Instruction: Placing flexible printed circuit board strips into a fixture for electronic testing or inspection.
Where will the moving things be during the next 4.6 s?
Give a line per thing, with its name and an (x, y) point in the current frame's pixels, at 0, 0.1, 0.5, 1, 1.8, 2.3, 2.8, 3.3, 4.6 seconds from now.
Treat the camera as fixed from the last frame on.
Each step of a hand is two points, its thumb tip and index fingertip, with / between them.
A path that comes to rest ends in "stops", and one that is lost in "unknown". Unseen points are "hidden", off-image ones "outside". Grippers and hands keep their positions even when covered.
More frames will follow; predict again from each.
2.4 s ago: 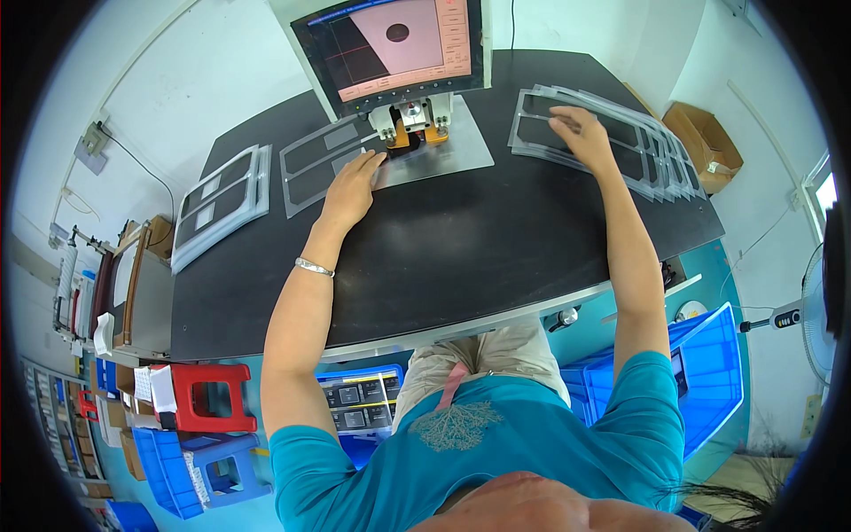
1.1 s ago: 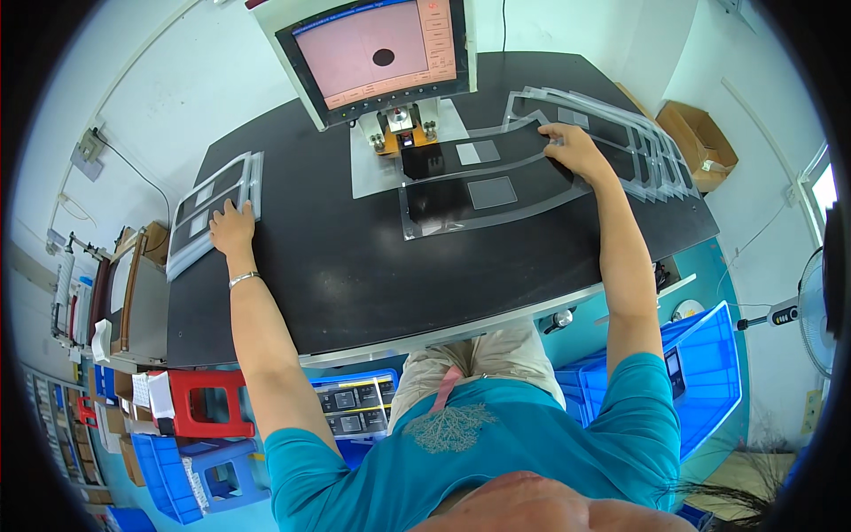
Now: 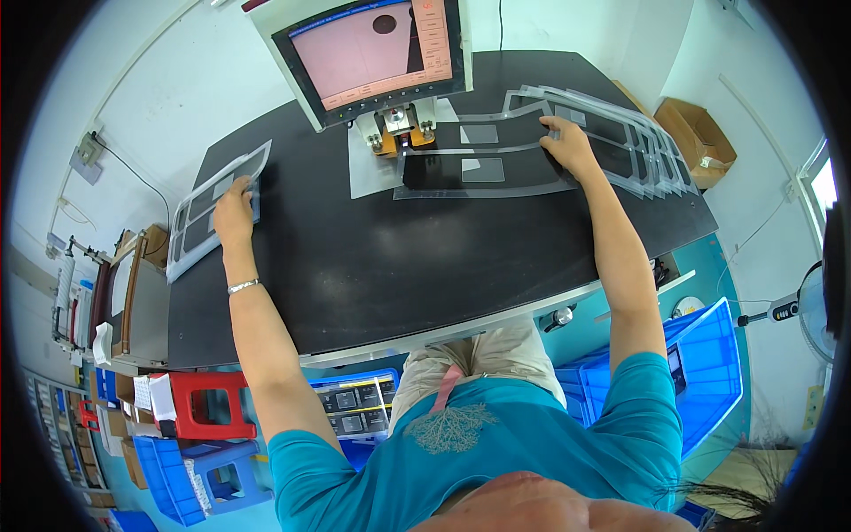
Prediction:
black two-panel film sheet with clear border: (480, 150) (483, 151) (483, 144) (485, 134) (530, 128) (536, 130) (538, 131) (565, 128) (569, 127)
black two-panel film sheet with clear border: (217, 203) (222, 201) (213, 198) (219, 201) (327, 210) (351, 200) (353, 200) (341, 191) (329, 166)
left hand: (244, 190)/(243, 180) (248, 191)/(248, 181) (221, 183)/(213, 174) (233, 181)/(230, 180) (400, 221)/(421, 202) (422, 227)/(441, 207) (429, 228)/(441, 205) (420, 204)/(422, 181) (363, 185)/(384, 165)
right hand: (544, 139)/(543, 117) (545, 139)/(544, 117) (545, 133)/(547, 114) (545, 127)/(550, 108) (590, 129)/(599, 109) (571, 128)/(576, 110) (520, 140)/(525, 118) (552, 139)/(562, 125) (544, 131)/(552, 120)

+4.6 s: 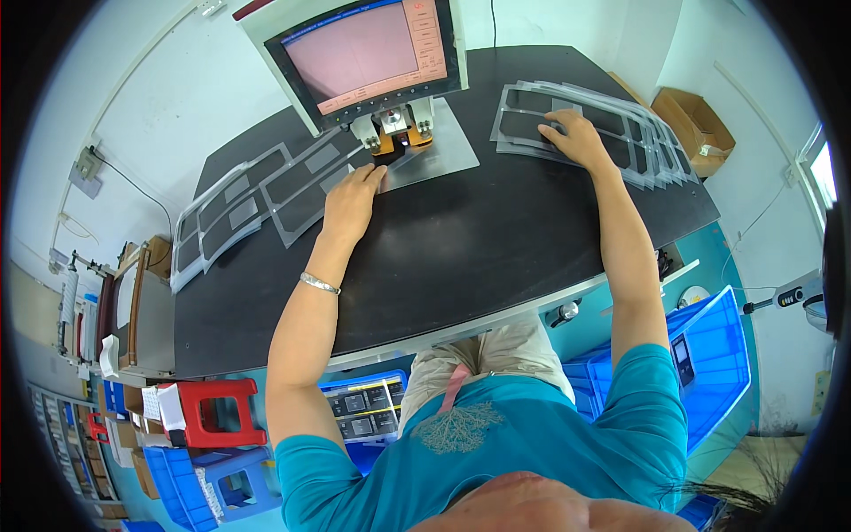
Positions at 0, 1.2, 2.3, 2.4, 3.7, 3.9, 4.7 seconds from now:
black two-panel film sheet with clear border: (328, 170) (327, 169) (483, 167) (483, 167) (480, 147) (480, 148) (482, 126)
black two-panel film sheet with clear border: (239, 199) (239, 199) (253, 196) (254, 195) (284, 196) (283, 196) (298, 197)
left hand: (363, 187)/(383, 166) (360, 185)/(375, 165) (284, 194)/(292, 172) (287, 192)/(295, 170) (335, 193)/(344, 179) (334, 193)/(343, 179) (350, 197)/(359, 180)
right hand: (542, 126)/(550, 114) (494, 136)/(488, 136) (544, 142)/(536, 121) (544, 142)/(536, 121) (538, 123)/(542, 105) (537, 126)/(542, 108) (538, 116)/(546, 100)

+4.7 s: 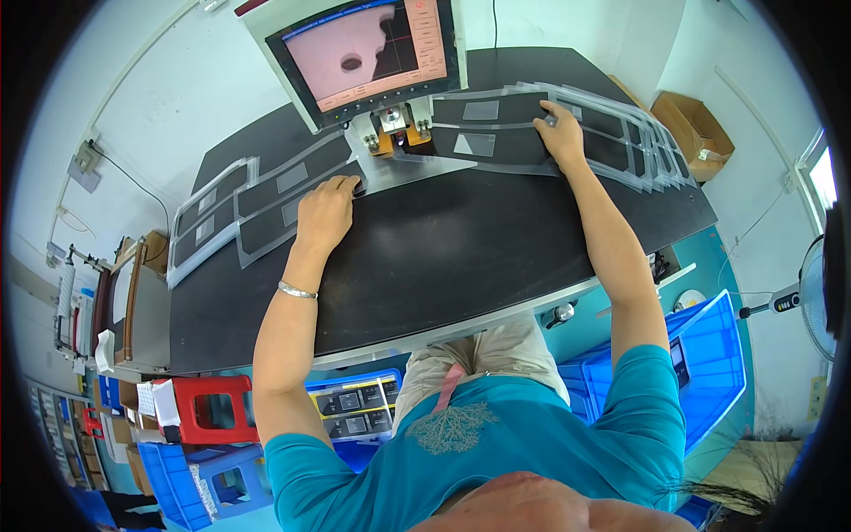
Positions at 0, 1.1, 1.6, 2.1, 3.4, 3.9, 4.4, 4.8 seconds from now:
black two-panel film sheet with clear border: (479, 126) (531, 123) (554, 121) stops
black two-panel film sheet with clear border: (294, 194) (347, 201) (348, 201) (338, 185) (328, 165) (327, 171) (461, 173) (474, 167)
left hand: (346, 195)/(356, 178) (396, 228)/(417, 203) (413, 227)/(420, 202) (409, 199)/(410, 176) (356, 186)/(380, 162) (357, 191)/(376, 167) (352, 177)/(348, 158) (249, 207)/(226, 201)
right hand: (535, 117)/(543, 101) (529, 131)/(533, 109) (551, 136)/(558, 121) (551, 136)/(559, 121) (550, 130)/(556, 118) (477, 156)/(470, 155) (526, 148)/(516, 127) (535, 147)/(527, 127)

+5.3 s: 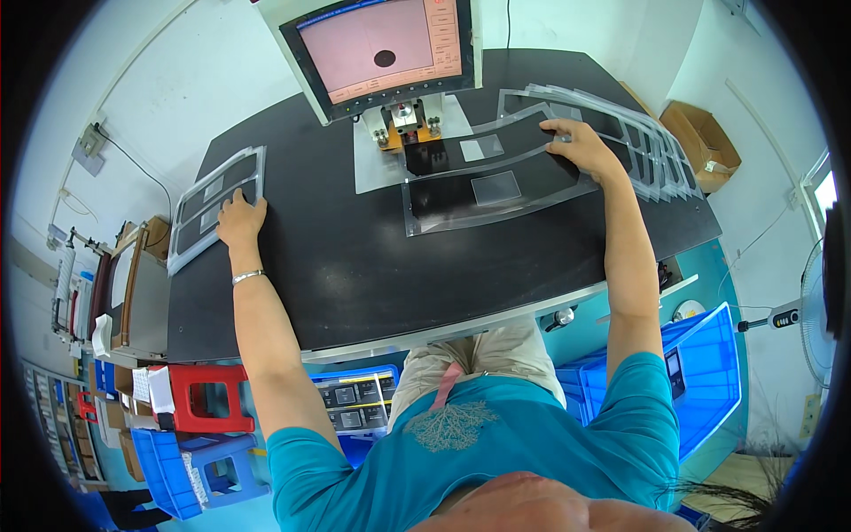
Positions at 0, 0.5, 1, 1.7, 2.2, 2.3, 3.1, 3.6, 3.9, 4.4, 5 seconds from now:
black two-panel film sheet with clear border: (488, 166) (488, 154) (486, 149) (486, 129) (489, 128) (488, 128) (549, 128) (581, 129) stops
black two-panel film sheet with clear border: (210, 202) (212, 201) (222, 188) (300, 191) (301, 191) (299, 190) (352, 195) (350, 196) (344, 180) (339, 177) (332, 160)
left hand: (259, 201)/(236, 190) (257, 194)/(244, 195) (246, 173)/(244, 177) (357, 195)/(361, 190) (363, 191)/(366, 172) (360, 192)/(365, 168) (429, 216)/(434, 193) (407, 225)/(421, 198) (401, 203)/(411, 182) (400, 197)/(409, 170) (369, 182)/(385, 165)
right hand: (549, 147)/(541, 126) (548, 138)/(546, 117) (546, 138)/(544, 116) (543, 125)/(547, 105) (545, 124)/(552, 104) (541, 126)/(550, 105) (537, 137)/(544, 116) (572, 140)/(581, 127) (567, 133)/(579, 120) (562, 130)/(570, 117) (555, 129)/(562, 115)

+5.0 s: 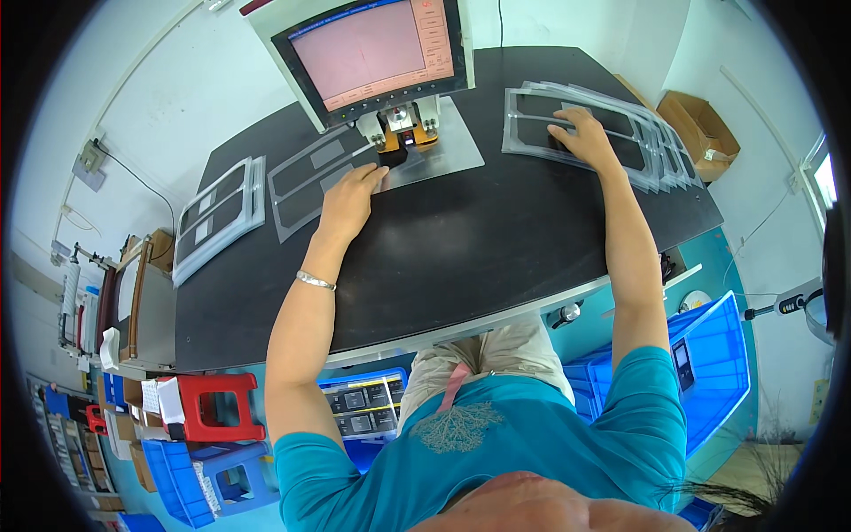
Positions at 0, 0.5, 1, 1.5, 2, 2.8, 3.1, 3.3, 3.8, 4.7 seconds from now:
black two-panel film sheet with clear border: (331, 166) (339, 162) (339, 160) (333, 164) (447, 190) (489, 166) (490, 166) (490, 164) (486, 147) (488, 128)
black two-panel film sheet with clear border: (206, 215) (206, 215) (206, 215) (206, 215) (206, 215) (208, 214) (218, 207) (262, 192) (291, 199) (294, 199)
left hand: (369, 186)/(384, 169) (361, 193)/(388, 168) (370, 185)/(390, 163) (373, 183)/(388, 160) (419, 196)/(425, 176) (236, 202)/(232, 214) (237, 192)/(236, 194) (308, 179)/(315, 167) (349, 194)/(357, 184) (355, 196)/(364, 181)
right hand: (552, 126)/(558, 111) (545, 126)/(550, 113) (541, 126)/(545, 113) (500, 150)/(494, 142) (511, 153)/(505, 134) (549, 142)/(545, 121) (548, 141)/(545, 120) (549, 141)/(545, 119) (545, 134)/(546, 111) (548, 121)/(552, 100)

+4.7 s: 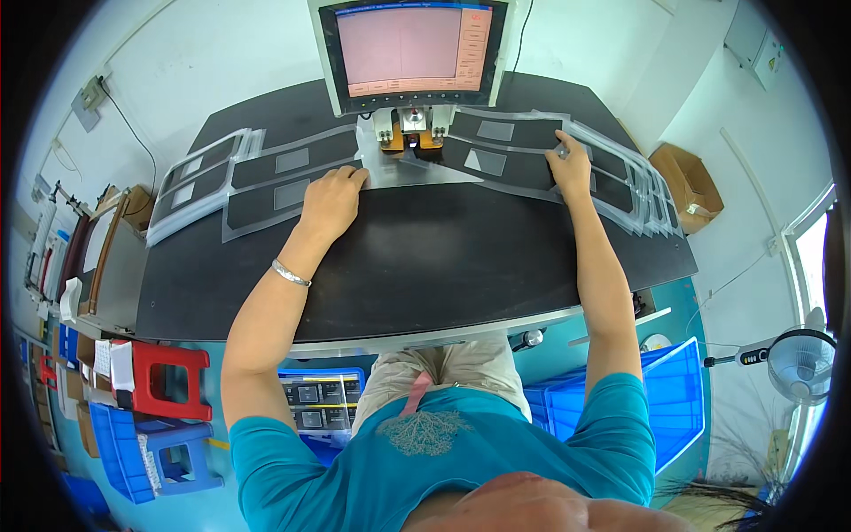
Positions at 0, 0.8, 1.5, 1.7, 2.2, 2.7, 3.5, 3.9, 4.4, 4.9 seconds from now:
black two-panel film sheet with clear border: (491, 146) (520, 144) (558, 152) stops
black two-panel film sheet with clear border: (291, 177) (312, 182) (350, 190) (350, 190) (349, 191) (342, 178) (345, 170) (338, 152) (338, 150) (405, 195)
left hand: (351, 187)/(362, 174) (374, 199)/(387, 187) (415, 219)/(432, 202) (423, 222)/(431, 204) (423, 227)/(431, 204) (415, 212)/(423, 191) (384, 202)/(395, 188) (366, 180)/(391, 159) (369, 177)/(386, 157) (434, 236)/(463, 226)
right hand: (550, 151)/(557, 132) (576, 151)/(584, 127) (541, 163)/(551, 149) stops

